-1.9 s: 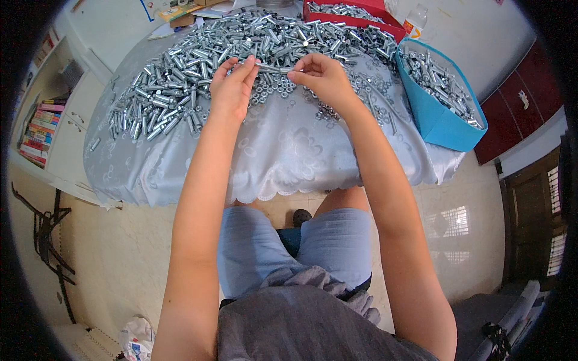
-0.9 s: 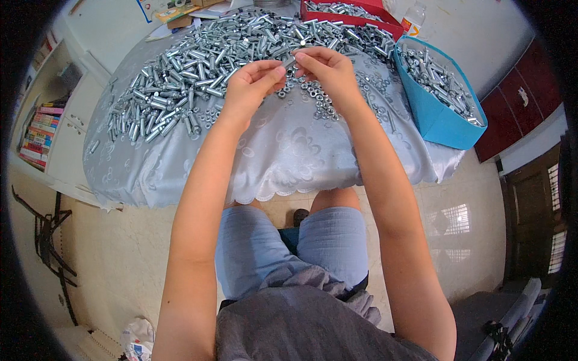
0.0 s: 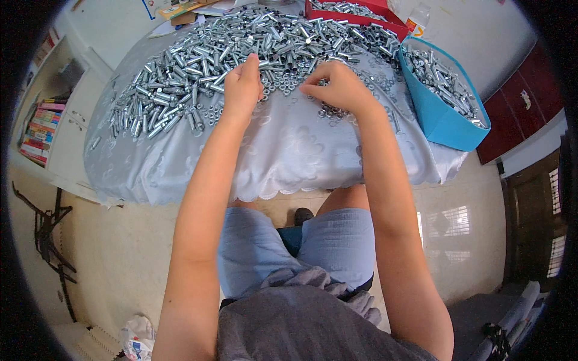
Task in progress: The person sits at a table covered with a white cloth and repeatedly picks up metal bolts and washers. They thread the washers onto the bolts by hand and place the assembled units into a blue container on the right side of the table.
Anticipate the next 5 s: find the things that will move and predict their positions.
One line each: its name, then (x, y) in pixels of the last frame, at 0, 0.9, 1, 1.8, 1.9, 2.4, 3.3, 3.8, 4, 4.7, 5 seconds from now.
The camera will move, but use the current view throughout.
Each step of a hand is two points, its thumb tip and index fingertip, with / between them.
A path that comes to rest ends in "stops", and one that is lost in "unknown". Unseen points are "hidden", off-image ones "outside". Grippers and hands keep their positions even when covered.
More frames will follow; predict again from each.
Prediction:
silver sleeved anchor bolt: (261, 65) (264, 65) (263, 66) (267, 67) (270, 67) (278, 70) (282, 72) (283, 72) (281, 69) (276, 64) (256, 60)
left hand: (256, 55)/(255, 79) (259, 55)/(257, 78) (259, 55)/(257, 78) (262, 57)/(259, 78) (265, 57)/(260, 78) (275, 60)/(267, 79) (279, 60)/(272, 78) (281, 58)/(270, 79) (277, 57)/(267, 78) (269, 56)/(259, 79) (253, 53)/(246, 76)
right hand: (306, 91)/(309, 85) (317, 100)/(313, 93) (317, 100)/(314, 94) (308, 98)/(308, 91) (300, 85)/(300, 80) (299, 68)/(300, 62) (301, 72)/(295, 66) (299, 74)/(295, 72) (297, 68)/(296, 67) (293, 64)/(292, 63) (296, 89)/(294, 82)

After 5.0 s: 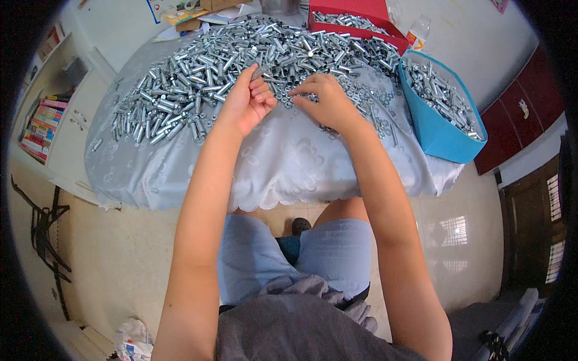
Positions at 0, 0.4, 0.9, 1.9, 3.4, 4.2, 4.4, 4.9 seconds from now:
silver sleeved anchor bolt: (259, 72) (262, 74) (265, 77) (276, 81) (280, 84) stops
small steel hex nut: hidden hidden (286, 104) (288, 80) (291, 84) stops
right hand: (298, 101)/(296, 94) (293, 109)/(294, 102) (289, 110)/(294, 103) (291, 85)/(291, 77) (293, 93)/(298, 85) (293, 92)/(296, 86) (291, 93)/(294, 85) (292, 91)/(297, 93)

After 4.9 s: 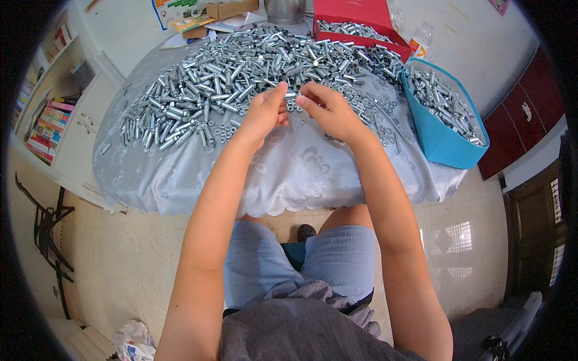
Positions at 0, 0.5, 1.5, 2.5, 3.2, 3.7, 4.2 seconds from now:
silver sleeved anchor bolt: (291, 96) (309, 132) hidden hidden hidden hidden hidden
left hand: (286, 83)/(282, 104) (310, 115)/(297, 131) (266, 90)/(267, 84) (271, 102)/(269, 96) (265, 103)/(265, 99) stops
right hand: (299, 100)/(304, 103) (327, 71)/(319, 91) (341, 66)/(335, 81) (349, 83)/(351, 83) (359, 95)/(359, 90) (358, 96)/(354, 91) (349, 105)/(349, 96)

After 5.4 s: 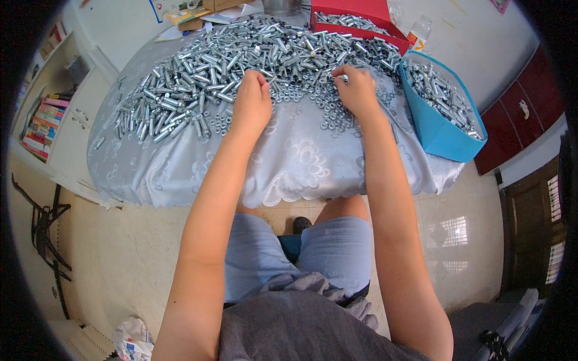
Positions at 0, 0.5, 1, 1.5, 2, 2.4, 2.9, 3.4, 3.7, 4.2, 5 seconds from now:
silver metal bolt: hidden (283, 85) (292, 80) (296, 89) (282, 88) (285, 78) (272, 75) (271, 75) (272, 76) (277, 80) (289, 82)
silver metal sleeve: (341, 78) (336, 69) (309, 76) (305, 89) (284, 87) (285, 78) (272, 75) (271, 75) (272, 76) (277, 80) (288, 82)
small metal washer: hidden hidden hidden hidden hidden hidden hidden hidden hidden (312, 72) (299, 81)
left hand: (266, 86)/(261, 84) (284, 83)/(281, 81) (285, 79)/(281, 77) (291, 84)/(299, 85) (295, 82)/(295, 94) (277, 69)/(272, 92) (265, 68)/(263, 90) (264, 67)/(264, 88) (266, 69)/(265, 88) (271, 72)/(271, 91) (284, 72)/(274, 92)
right hand: (337, 82)/(336, 74) (334, 69)/(335, 62) (310, 77)/(306, 69) (296, 96)/(290, 82) (302, 80)/(302, 76) (304, 74)/(302, 72) (317, 88)/(318, 81) (339, 84)/(342, 77) (322, 86)/(320, 80) (314, 78)/(315, 75) (302, 81)/(301, 82)

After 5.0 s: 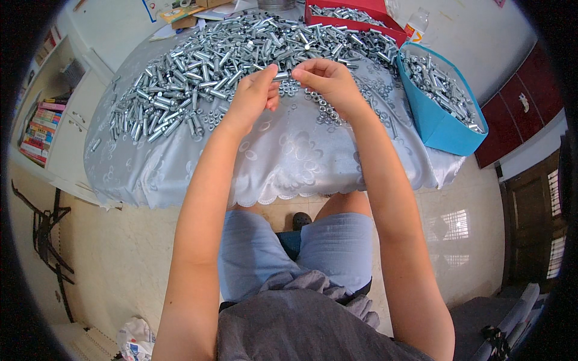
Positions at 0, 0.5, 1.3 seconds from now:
silver metal bolt: (282, 76) (268, 68) (280, 76)
silver metal sleeve: (281, 76) (268, 68) (279, 76)
left hand: (277, 66)/(267, 86) (261, 60)/(258, 84) (275, 67)/(266, 87)
right hand: (295, 75)/(295, 75) (301, 107)/(299, 101) (296, 74)/(295, 75)

